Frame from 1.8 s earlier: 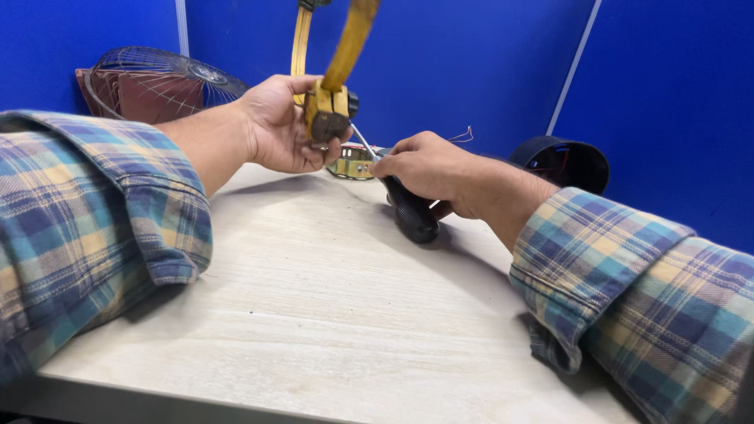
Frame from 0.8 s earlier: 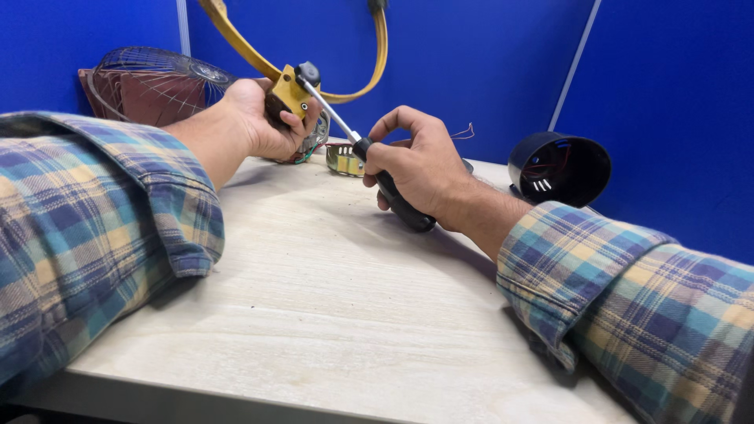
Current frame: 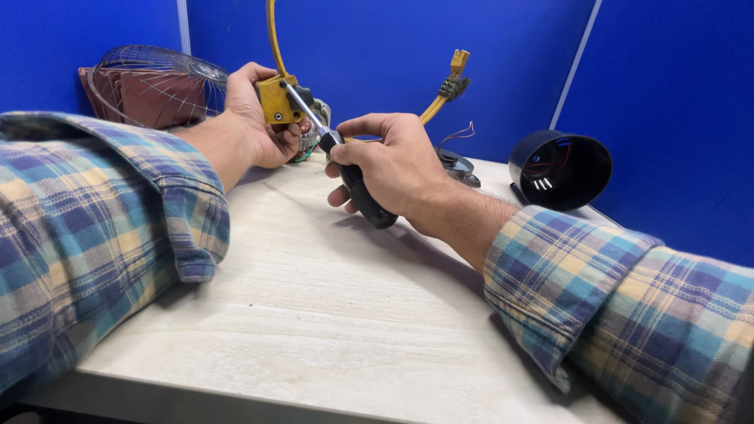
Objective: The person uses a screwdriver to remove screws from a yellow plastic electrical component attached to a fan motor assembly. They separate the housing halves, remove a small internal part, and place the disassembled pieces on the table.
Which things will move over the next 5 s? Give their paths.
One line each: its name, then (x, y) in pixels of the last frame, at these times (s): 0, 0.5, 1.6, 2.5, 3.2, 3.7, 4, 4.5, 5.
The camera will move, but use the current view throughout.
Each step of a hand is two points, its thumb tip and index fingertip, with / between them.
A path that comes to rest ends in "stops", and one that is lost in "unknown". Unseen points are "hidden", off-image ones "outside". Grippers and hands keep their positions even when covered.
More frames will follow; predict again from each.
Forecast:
black-handled screwdriver: (342, 159) (346, 168) (346, 138) (348, 147) (338, 139) (330, 130) (341, 132) (350, 137) (344, 135)
yellow plastic clamp housing: (278, 101) (296, 108) (291, 117) (281, 114) (276, 116) (271, 109) (279, 109) (284, 114) (276, 111)
black knob screw: (303, 98) (321, 107) (313, 112) (302, 112) (297, 114) (290, 105) (297, 109) (304, 115) (294, 110)
left hand: (273, 67)/(295, 92) (284, 79)/(310, 92) (270, 84)/(288, 93) (250, 87)/(279, 98) (246, 86)/(278, 100) (250, 80)/(274, 92) (259, 78)/(275, 84) (267, 79)/(285, 93) (255, 78)/(271, 88)
right hand: (338, 148)/(337, 136) (348, 151)/(333, 154) (359, 134)/(345, 135) (391, 135)/(353, 158) (372, 130)/(341, 146) (381, 107)/(318, 153) (357, 147)/(353, 152) (378, 119)/(356, 142) (409, 122)/(345, 148)

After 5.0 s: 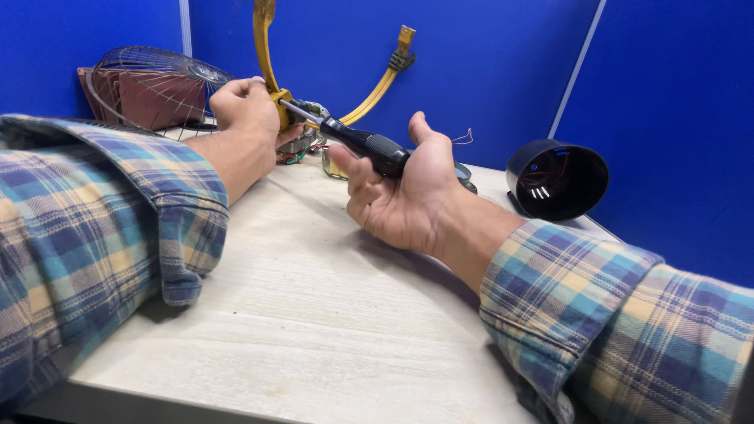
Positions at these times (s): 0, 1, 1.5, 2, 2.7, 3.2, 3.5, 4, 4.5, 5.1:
black-handled screwdriver: (348, 137) (349, 129) (336, 133) (344, 131) (356, 141) (301, 182) stops
curved yellow plastic bracket: (313, 124) (319, 126) (308, 121) (311, 122) (316, 123) (361, 106) (376, 118) (360, 123) (364, 123) (363, 115)
yellow plastic clamp housing: (280, 111) (284, 109) (277, 112) (278, 114) (286, 114) (334, 104) (360, 136) (353, 147) stops
black knob screw: (298, 111) (302, 109) (295, 110) (297, 113) (306, 116) (333, 124) (350, 130) (380, 139) stops
left hand: (260, 78)/(276, 88) (263, 79)/(283, 86) (254, 80)/(270, 85) (255, 82)/(276, 93) (263, 81)/(283, 92) (326, 68)/(339, 81) (354, 102)/(370, 93) (350, 140)/(360, 117) (348, 138)/(354, 114) (351, 147)/(360, 117)
right hand: (414, 125)/(348, 149) (357, 143)/(361, 125) (357, 136)/(350, 131) (359, 147)/(360, 135) (384, 170)/(365, 131) (361, 97)/(356, 118) (370, 124)/(374, 108) (366, 135)/(364, 125) (387, 127)/(391, 127) (382, 146)/(387, 121)

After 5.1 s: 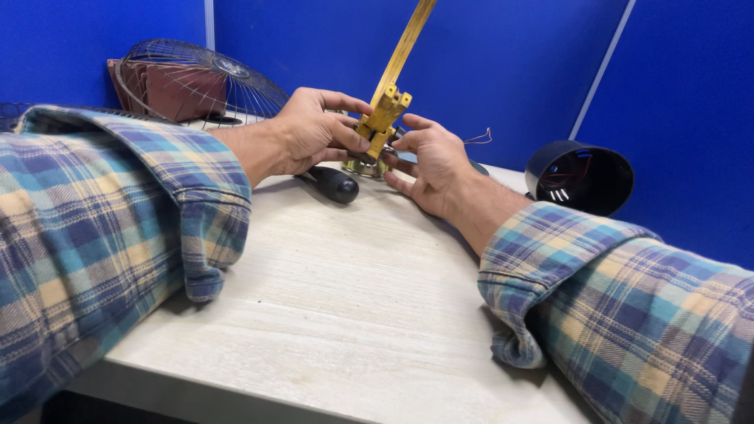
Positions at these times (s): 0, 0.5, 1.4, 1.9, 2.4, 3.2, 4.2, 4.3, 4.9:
curved yellow plastic bracket: (377, 112) (360, 109) (394, 92) (392, 106) (406, 111) (332, 103) (306, 106) (307, 104) (339, 110)
yellow plastic clamp housing: (371, 141) (357, 138) (375, 148) (360, 137) (338, 131) (330, 151) (330, 151) (330, 151) (347, 147)
black knob screw: (395, 141) hidden hidden (384, 129) hidden hidden hidden hidden hidden
left hand: (364, 144)/(374, 115) (368, 141)/(358, 100) (374, 167)/(373, 120) (360, 159)/(353, 110) (336, 100)/(332, 121) (310, 65)/(319, 81) (299, 93)/(301, 99) (301, 91)/(303, 97) (342, 156)/(345, 128)
right hand: (395, 144)/(400, 118) (352, 121)/(366, 148) (418, 104)/(413, 98) (432, 132)/(431, 131) (443, 142)/(441, 145) (406, 135)/(394, 137) (403, 145)/(400, 143) (404, 138)/(399, 140) (415, 129)/(397, 143)

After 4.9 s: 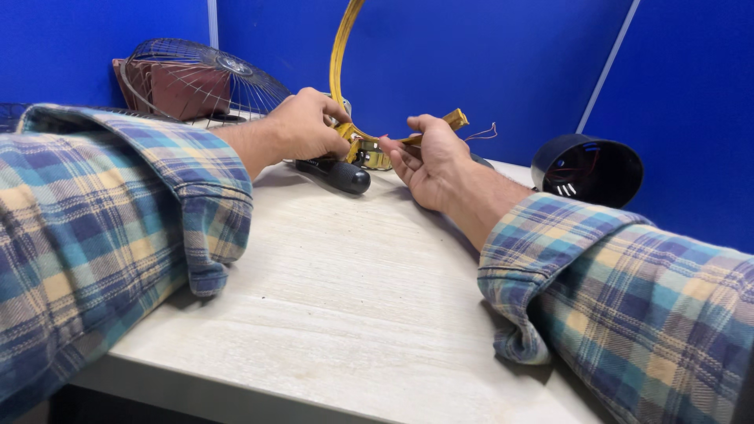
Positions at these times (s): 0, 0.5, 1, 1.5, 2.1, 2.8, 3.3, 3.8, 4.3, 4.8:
curved yellow plastic bracket: (338, 104) (335, 145) (362, 166) stops
yellow plastic clamp housing: (348, 141) (352, 125) (360, 126) stops
black knob screw: hidden (381, 118) (387, 126) (388, 127) (389, 125) (388, 128) stops
left hand: (342, 151)/(345, 122) (350, 104)/(355, 105) (360, 115)/(363, 105) stops
right hand: (416, 121)/(397, 136) (412, 111)/(374, 158) (395, 117)/(386, 126) (401, 126)/(402, 124) (392, 118)/(383, 117) (392, 110)/(380, 134) (404, 133)/(397, 117) (404, 102)/(383, 139) (401, 129)/(392, 116) (400, 122)/(400, 119)

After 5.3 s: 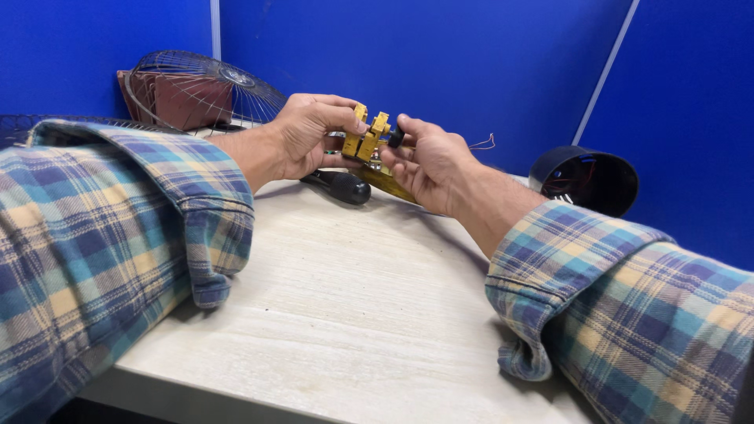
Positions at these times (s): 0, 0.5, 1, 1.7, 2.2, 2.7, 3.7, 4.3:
right hand: (401, 116)/(388, 137) (408, 136)/(400, 121) (403, 116)/(389, 131) (399, 128)/(399, 119) (408, 125)/(395, 137) (410, 117)/(395, 135) (415, 112)/(389, 143) (418, 113)/(407, 128)

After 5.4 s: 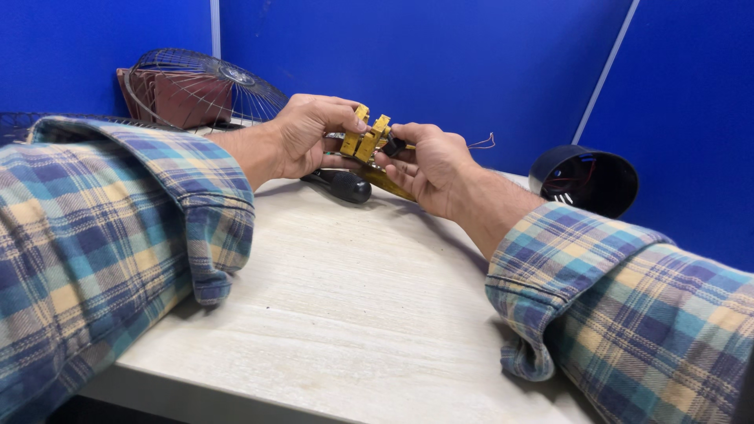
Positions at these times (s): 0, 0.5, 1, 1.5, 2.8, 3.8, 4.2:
yellow plastic clamp housing: (364, 137) (363, 134) (363, 131) (363, 129) (362, 130) (387, 129) (388, 124)
black knob screw: (395, 144) (401, 151) (408, 122) (412, 109) hidden hidden hidden
left hand: (362, 123)/(371, 114) (360, 120)/(364, 112) (361, 118)/(362, 111) (360, 115)/(361, 109) (360, 118)/(361, 112) (373, 136)/(390, 107) (376, 127)/(389, 103)
right hand: (398, 128)/(391, 140) (396, 143)/(393, 137) (422, 107)/(404, 106) (424, 119)/(418, 112) (429, 182)/(426, 162) (393, 142)/(402, 98) (395, 132)/(404, 90)

